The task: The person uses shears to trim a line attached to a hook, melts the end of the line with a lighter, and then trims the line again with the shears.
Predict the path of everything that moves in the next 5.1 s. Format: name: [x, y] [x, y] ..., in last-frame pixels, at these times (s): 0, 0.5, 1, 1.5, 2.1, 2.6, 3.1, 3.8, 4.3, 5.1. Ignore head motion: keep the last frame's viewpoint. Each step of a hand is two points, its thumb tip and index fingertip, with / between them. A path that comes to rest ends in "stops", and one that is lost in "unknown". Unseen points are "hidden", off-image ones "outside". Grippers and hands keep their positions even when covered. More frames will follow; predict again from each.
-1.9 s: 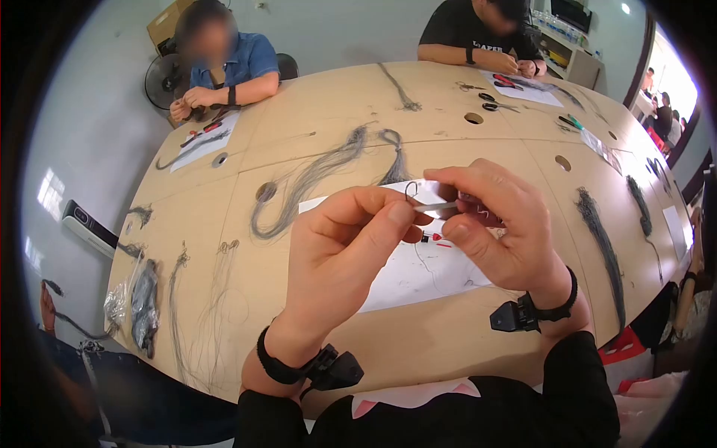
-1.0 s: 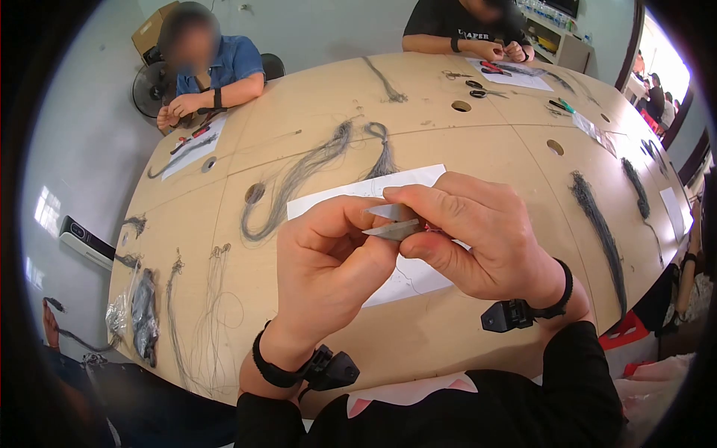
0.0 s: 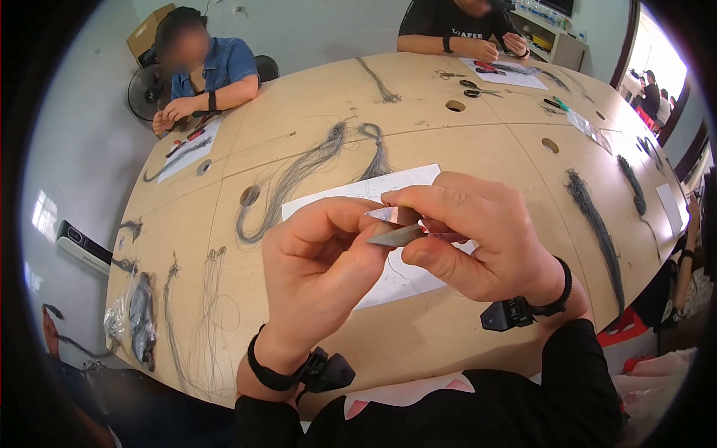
small metal thread shears: [410, 227] [407, 225] [412, 226] [406, 223] [450, 235] [428, 232] [422, 236] [419, 244] [424, 250] [424, 249]
fishing hook with line: hidden hidden hidden hidden [407, 224] [384, 231] hidden hidden hidden hidden
left hand: [376, 239]/[383, 225] [385, 242]/[388, 228] [379, 237]/[379, 224] [387, 241]/[384, 231] [405, 245]/[397, 241] [383, 247]/[381, 242] [396, 264]/[399, 244] [382, 275]/[397, 255] [393, 269]/[398, 251] [396, 266]/[398, 249]
right hand: [407, 250]/[401, 207] [408, 246]/[405, 209] [405, 247]/[406, 211] [412, 243]/[415, 206] [424, 249]/[429, 216] [416, 281]/[426, 220] [407, 268]/[423, 230] [410, 275]/[431, 239] [410, 286]/[427, 236] [413, 296]/[425, 232]

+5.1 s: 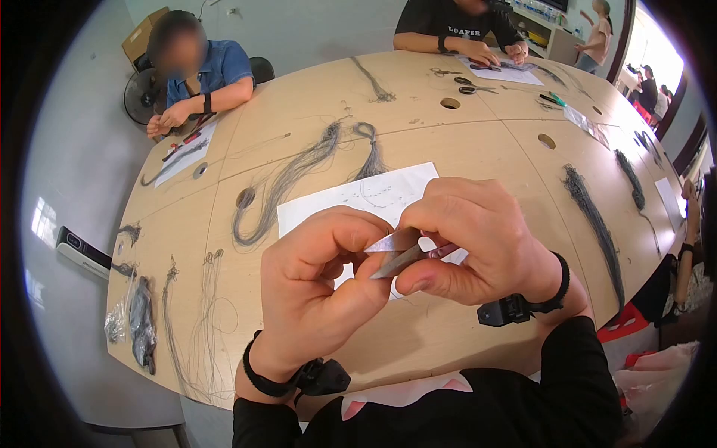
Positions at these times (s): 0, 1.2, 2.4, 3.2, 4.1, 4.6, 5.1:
small metal thread shears: [411, 250] [459, 239] [413, 255] [420, 244] [433, 237] [415, 257] [415, 257]
fishing hook with line: hidden [401, 237] hidden hidden [382, 239] [388, 239] [393, 240]
left hand: [384, 267]/[385, 250] [395, 259]/[394, 253] [390, 286]/[394, 266] [395, 281]/[393, 267] [377, 254]/[377, 254] [390, 270]/[388, 267] [381, 270]/[384, 257]
right hand: [401, 298]/[413, 232] [419, 242]/[422, 230] [399, 297]/[421, 253] [406, 290]/[427, 244] [411, 300]/[423, 224] [399, 293]/[418, 249] [399, 302]/[421, 247]

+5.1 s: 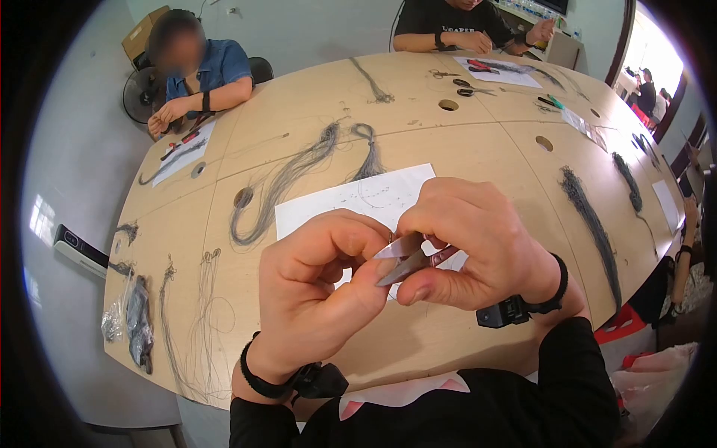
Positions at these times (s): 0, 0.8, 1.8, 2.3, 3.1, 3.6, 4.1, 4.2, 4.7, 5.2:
small metal thread shears: [414, 255] [423, 244] [433, 236] [414, 255] [418, 256] [415, 252] [415, 255] [416, 256] [419, 243] [457, 251]
left hand: [381, 269]/[384, 256] [376, 260]/[380, 250] [368, 252]/[370, 247] [390, 273]/[388, 259] [381, 272]/[383, 257] [386, 271]/[385, 258] [378, 267]/[378, 257] [383, 267]/[382, 256] [394, 272]/[389, 261] [394, 261]/[389, 257]
right hand: [398, 300]/[420, 246] [401, 283]/[419, 232] [403, 291]/[414, 218] [393, 298]/[418, 243] [396, 301]/[417, 243] [395, 297]/[420, 243] [396, 299]/[421, 243] [394, 300]/[419, 244] [399, 293]/[425, 242] [415, 244]/[423, 235]

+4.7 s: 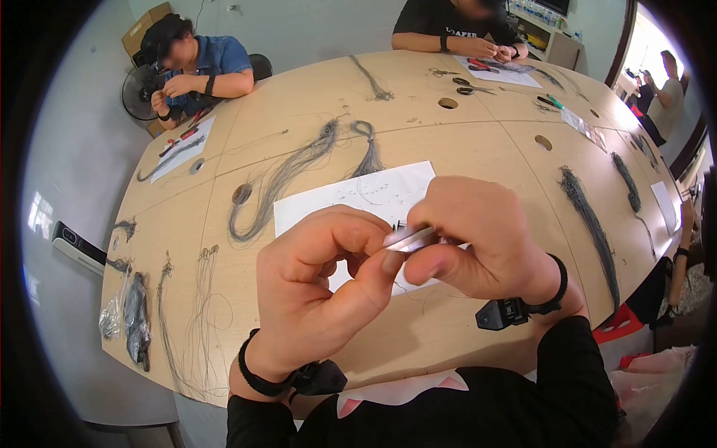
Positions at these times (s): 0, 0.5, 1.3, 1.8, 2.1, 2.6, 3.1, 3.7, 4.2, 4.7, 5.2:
small metal thread shears: [419, 237] [457, 246] [415, 247] [416, 251] [415, 249] [420, 248] [422, 243] [465, 247] [428, 237] [416, 248] [448, 260]
fishing hook with line: [397, 227] [401, 231] hidden hidden hidden hidden hidden [403, 232] [384, 228] [377, 234] [369, 241]
left hand: [394, 267]/[389, 256] [394, 256]/[389, 252] [386, 262]/[389, 250] [386, 268]/[386, 258] [384, 261]/[384, 251] [387, 264]/[387, 254] [388, 263]/[388, 253] [390, 252]/[388, 247] [371, 248]/[375, 238] [390, 266]/[383, 260] [367, 265]/[356, 263]
right hand: [399, 288]/[425, 237] [416, 238]/[423, 229] [391, 294]/[415, 236] [396, 297]/[421, 243] [393, 293]/[418, 238] [397, 292]/[419, 242] [398, 287]/[421, 231] [425, 238]/[432, 233] [403, 294]/[423, 228] [395, 292]/[420, 239] [417, 348]/[431, 233]

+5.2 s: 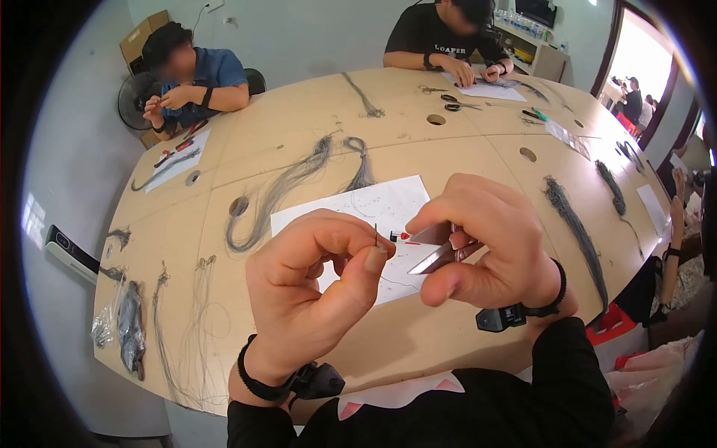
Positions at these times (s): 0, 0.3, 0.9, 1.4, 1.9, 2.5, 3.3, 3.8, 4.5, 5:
small metal thread shears: [443, 249] [431, 271] [392, 259] [447, 236] [429, 233] [403, 252] [408, 247] [404, 243] [403, 244] [448, 237]
fishing hook with line: [376, 236] [377, 258] [367, 246] [386, 230] [370, 232] [388, 234] stops
left hand: [375, 256]/[366, 255] [374, 280]/[368, 277] [361, 278]/[354, 274] [377, 252]/[373, 249] [362, 252]/[357, 248] [379, 266]/[372, 259] [382, 265]/[377, 252] [380, 261]/[373, 253] [379, 259]/[369, 252] [381, 249]/[375, 249]
right hand: [422, 321]/[427, 229] [400, 322]/[426, 257] [375, 300]/[396, 246] [401, 239]/[403, 229] [391, 275]/[401, 222] [382, 295]/[396, 239] [385, 290]/[399, 233] [388, 284]/[402, 233] [384, 286]/[399, 235] [400, 250]/[407, 232]

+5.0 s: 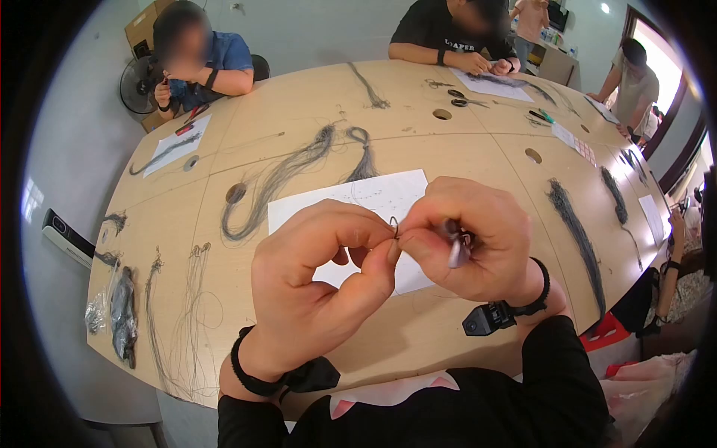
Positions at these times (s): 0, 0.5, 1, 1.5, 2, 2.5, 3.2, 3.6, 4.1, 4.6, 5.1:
small metal thread shears: [458, 240] [465, 223] [412, 240] [417, 242] [408, 240] [406, 240] [413, 228] [410, 228] [458, 208] [457, 234] [421, 235]
fishing hook with line: [395, 230] [392, 227] [391, 228] [390, 230] hidden hidden [380, 213] [385, 213] [380, 214] [402, 225] [391, 223]
left hand: [386, 249]/[379, 249] [375, 246]/[381, 241] [381, 258]/[381, 248] [376, 259]/[369, 252] [367, 261]/[357, 260] [370, 256]/[360, 253] [369, 238]/[367, 231] [378, 246]/[372, 239] [371, 236]/[367, 232] [382, 241]/[380, 237] [373, 242]/[370, 235]
right hand: [406, 251]/[415, 232] [418, 242]/[420, 220] [391, 297]/[401, 227] [391, 281]/[408, 234] [381, 281]/[405, 215] [376, 279]/[402, 215] [388, 272]/[409, 217] [387, 268]/[407, 215] [417, 261]/[425, 201] [418, 232]/[420, 225] [401, 309]/[403, 216]

